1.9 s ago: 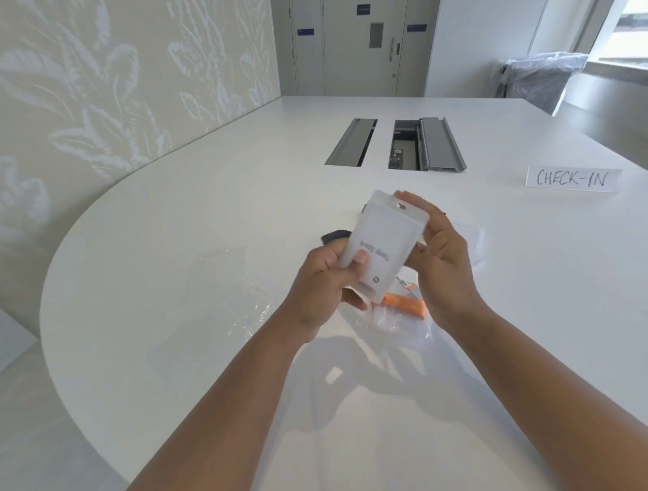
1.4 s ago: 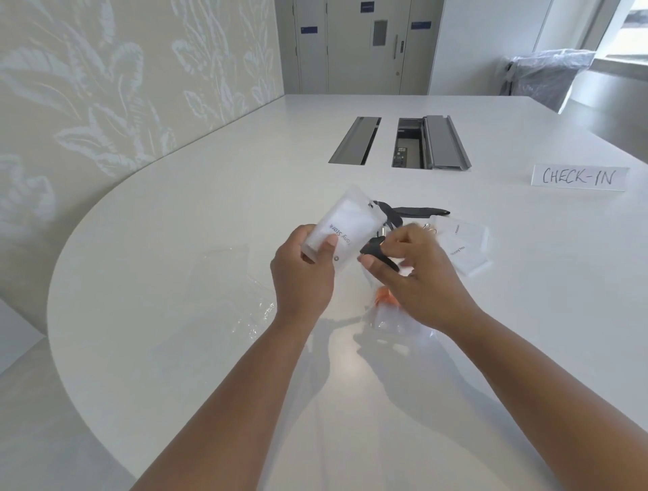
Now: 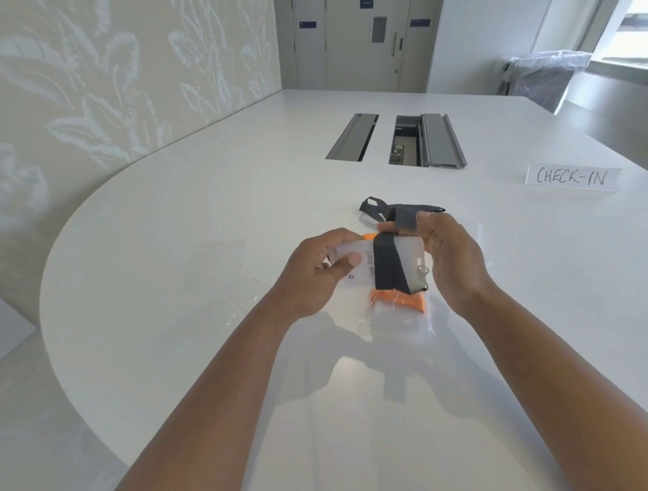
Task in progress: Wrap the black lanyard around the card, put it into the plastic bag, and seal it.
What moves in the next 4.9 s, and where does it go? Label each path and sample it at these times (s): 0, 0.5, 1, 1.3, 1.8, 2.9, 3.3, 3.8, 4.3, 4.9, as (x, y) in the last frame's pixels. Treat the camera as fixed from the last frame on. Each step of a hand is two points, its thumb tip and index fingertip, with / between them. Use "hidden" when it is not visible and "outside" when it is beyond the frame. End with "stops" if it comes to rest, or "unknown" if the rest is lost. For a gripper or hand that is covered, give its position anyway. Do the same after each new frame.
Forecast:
card holder with black lanyard: (383, 262) (362, 228) (372, 246) (372, 261) (380, 256) (376, 244) (377, 241) (374, 240) (354, 252) (380, 260)
clear plastic bag: (225, 312) (225, 312) (225, 312) (225, 312) (226, 304) (310, 255) (298, 240) (298, 248) (312, 236) (355, 225)
left hand: (358, 250)/(367, 246) (339, 233)/(341, 231) (353, 248)/(352, 248) (340, 242)/(326, 255) (274, 284)/(257, 292) (314, 241)/(301, 229) (314, 229)/(306, 231) (300, 244)/(297, 237) (307, 240)/(309, 228) (358, 243)/(361, 219)
right hand: (418, 213)/(384, 227) (376, 240)/(374, 260) (375, 244)/(370, 244) (378, 263)/(402, 223) (381, 260)/(403, 222) (377, 251)/(397, 214) (376, 247)/(390, 219) (375, 245)/(388, 222) (353, 270)/(370, 267) (367, 258)/(385, 254)

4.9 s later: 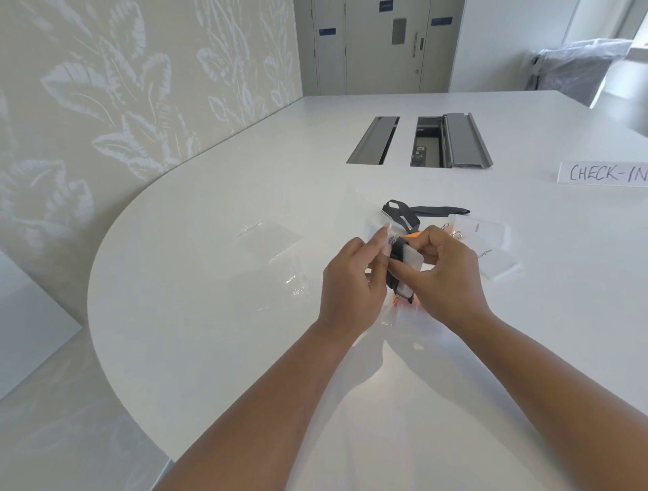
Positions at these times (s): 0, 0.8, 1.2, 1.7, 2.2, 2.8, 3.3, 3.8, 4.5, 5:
card holder with black lanyard: (402, 263) (408, 236) (408, 232) (397, 231) (388, 226) (379, 220) (378, 217) (379, 209) (383, 213) (371, 236)
clear plastic bag: (377, 229) (408, 203) (411, 207) (396, 203) (383, 205) (374, 212) (376, 214) (376, 208) (382, 213) (368, 235)
left hand: (380, 246)/(382, 222) (398, 262)/(390, 242) (385, 253)/(372, 247) (383, 258)/(375, 236) (365, 248)/(356, 251) (364, 243)/(359, 236) (363, 245)/(346, 233) (360, 242)/(368, 239) (364, 248)/(360, 234) (351, 241)/(348, 254)
right hand: (389, 261)/(407, 257) (400, 241)/(430, 229) (400, 242)/(441, 209) (398, 240)/(404, 219) (389, 250)/(391, 222) (390, 251)/(413, 226) (392, 257)/(389, 243) (395, 255)/(391, 243) (389, 258)/(388, 253) (373, 265)/(380, 256)

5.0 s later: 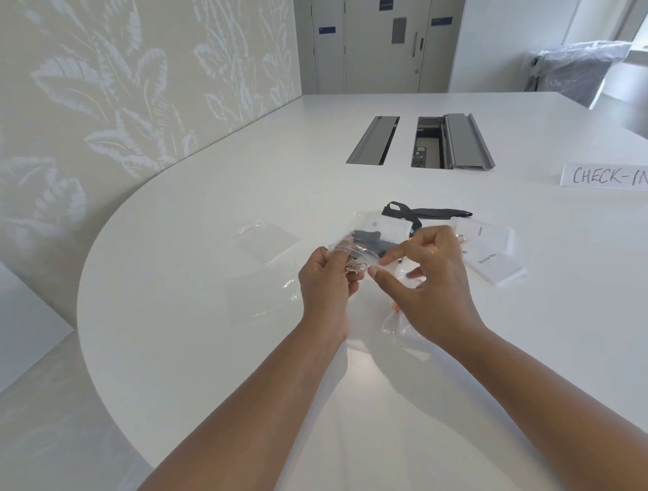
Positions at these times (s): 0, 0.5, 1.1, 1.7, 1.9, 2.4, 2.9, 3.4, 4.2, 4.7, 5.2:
card holder with black lanyard: (373, 240) (376, 246) (390, 246) (385, 257) (385, 255) (384, 260) (385, 263) (392, 249) (390, 252) (373, 265) (366, 243)
clear plastic bag: (371, 240) (376, 244) (388, 246) (385, 257) (385, 255) (383, 262) (385, 265) (392, 249) (390, 255) (373, 267) (367, 246)
left hand: (352, 246)/(349, 259) (363, 248)/(363, 261) (359, 250)/(377, 260) (369, 249)/(371, 257) (372, 251)/(373, 253) (366, 265)/(370, 266) (378, 280)/(375, 276) (380, 269)/(381, 276) (367, 269)/(378, 280) (358, 282)/(367, 280) (346, 258)/(358, 258)
right hand: (375, 271)/(382, 262) (389, 266)/(386, 253) (419, 248)/(410, 241) (395, 258)/(392, 249) (402, 257)/(394, 255) (397, 265)/(388, 264) (399, 264)/(394, 264) (397, 264)/(391, 268) (408, 263)/(391, 267) (387, 276)/(380, 270) (413, 261)/(401, 253)

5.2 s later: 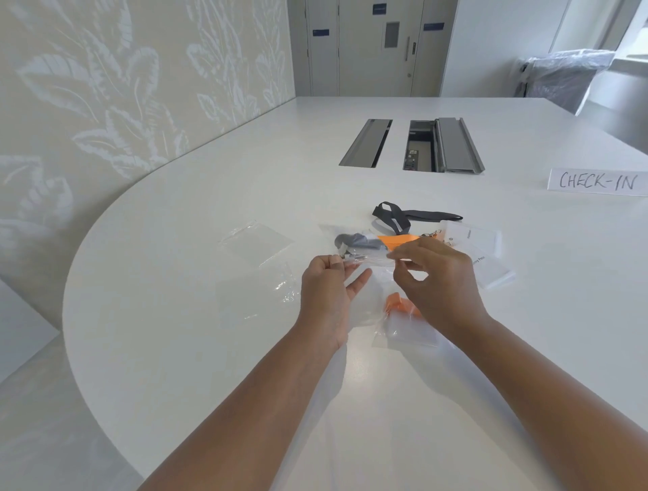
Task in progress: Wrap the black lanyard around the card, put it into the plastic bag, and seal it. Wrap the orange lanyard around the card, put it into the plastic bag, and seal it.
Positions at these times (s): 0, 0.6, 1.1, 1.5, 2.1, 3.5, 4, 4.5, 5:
card holder with black lanyard: (358, 245) (382, 220) (360, 230) (351, 231) (354, 231) (367, 233) (368, 231) (371, 231) (402, 265)
clear plastic bag: (359, 248) (380, 219) (361, 227) (352, 228) (355, 228) (366, 230) (368, 229) (367, 228) (402, 265)
left hand: (339, 261)/(350, 260) (367, 245)/(370, 253) (376, 265)/(370, 253) (370, 264)/(364, 255) (372, 264)/(364, 255) (378, 280)/(368, 258) (370, 280)/(364, 259) (379, 285)/(369, 273) (392, 307)/(389, 280)
right hand: (404, 263)/(392, 255) (406, 247)/(411, 236) (391, 253)/(422, 216) (398, 243)/(434, 216) (394, 246)/(424, 223) (388, 266)/(416, 230) (388, 260)/(417, 228) (386, 265)/(414, 233) (406, 241)/(420, 225)

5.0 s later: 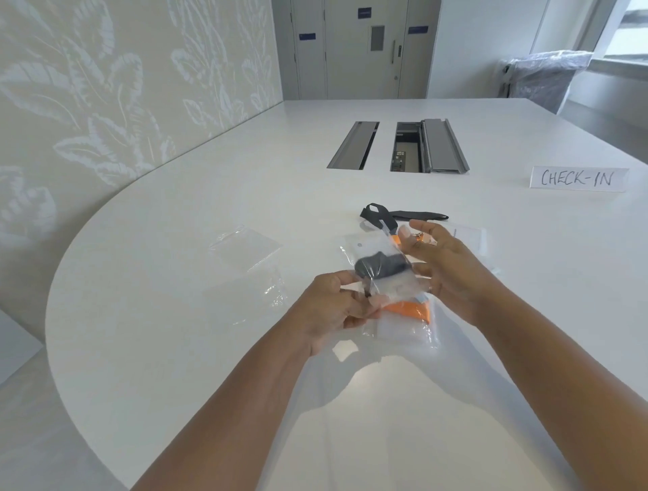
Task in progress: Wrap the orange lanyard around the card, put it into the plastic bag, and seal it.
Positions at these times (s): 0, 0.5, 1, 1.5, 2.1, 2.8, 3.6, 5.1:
card holder with black lanyard: (381, 266) (417, 301) (427, 302) (406, 310) stops
clear plastic bag: (381, 266) (416, 300) (425, 306) (406, 320) stops
card holder with orange lanyard: (486, 266) (450, 254) (455, 247) (361, 240) (344, 235) (397, 278) (333, 246) (339, 247)
left hand: (380, 308)/(377, 281) (415, 321)/(371, 282) (397, 282)/(371, 266) (345, 253)/(360, 249) (318, 238)/(320, 247) (366, 256)/(386, 254) (309, 245)/(318, 243) (318, 236)/(322, 233)
right hand: (391, 242)/(406, 225) (420, 258)/(439, 238) (458, 256)/(465, 238) (389, 240)/(387, 231) (364, 260)/(368, 271) (446, 196)/(383, 243) (361, 275)/(368, 300) (379, 248)/(367, 251)

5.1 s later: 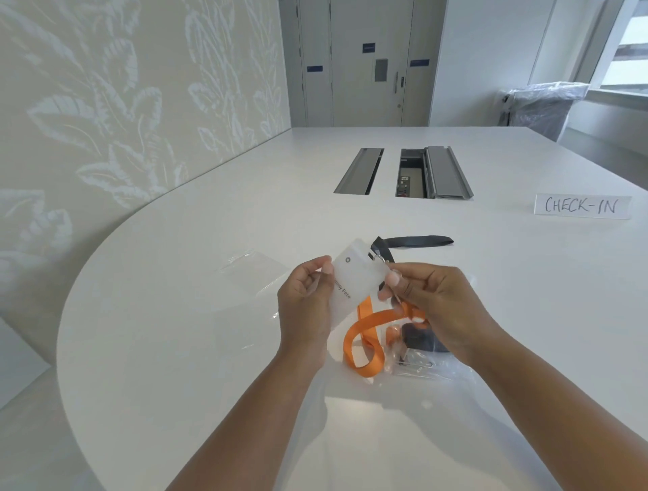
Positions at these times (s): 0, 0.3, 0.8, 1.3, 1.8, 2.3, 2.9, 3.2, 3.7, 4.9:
card holder with orange lanyard: (353, 279) (339, 272) (391, 310) (380, 314) (327, 283) (365, 295) (375, 304) (346, 275) (371, 303) (283, 267)
left hand: (327, 262)/(331, 259) (316, 262)/(316, 259) (360, 282)/(377, 280) (384, 298)/(366, 300) (322, 251)/(325, 250) (358, 269)/(338, 248) (361, 269)/(360, 282) (335, 256)/(336, 271) (363, 286)/(369, 281) (264, 263)/(258, 252)
right hand: (388, 275)/(375, 278) (375, 299)/(378, 314) (394, 270)/(368, 275) (392, 289)/(367, 284) (394, 307)/(387, 286) (370, 299)/(358, 277) (382, 307)/(371, 306) (359, 338)/(358, 341) (388, 282)/(380, 296) (372, 335)/(371, 333)

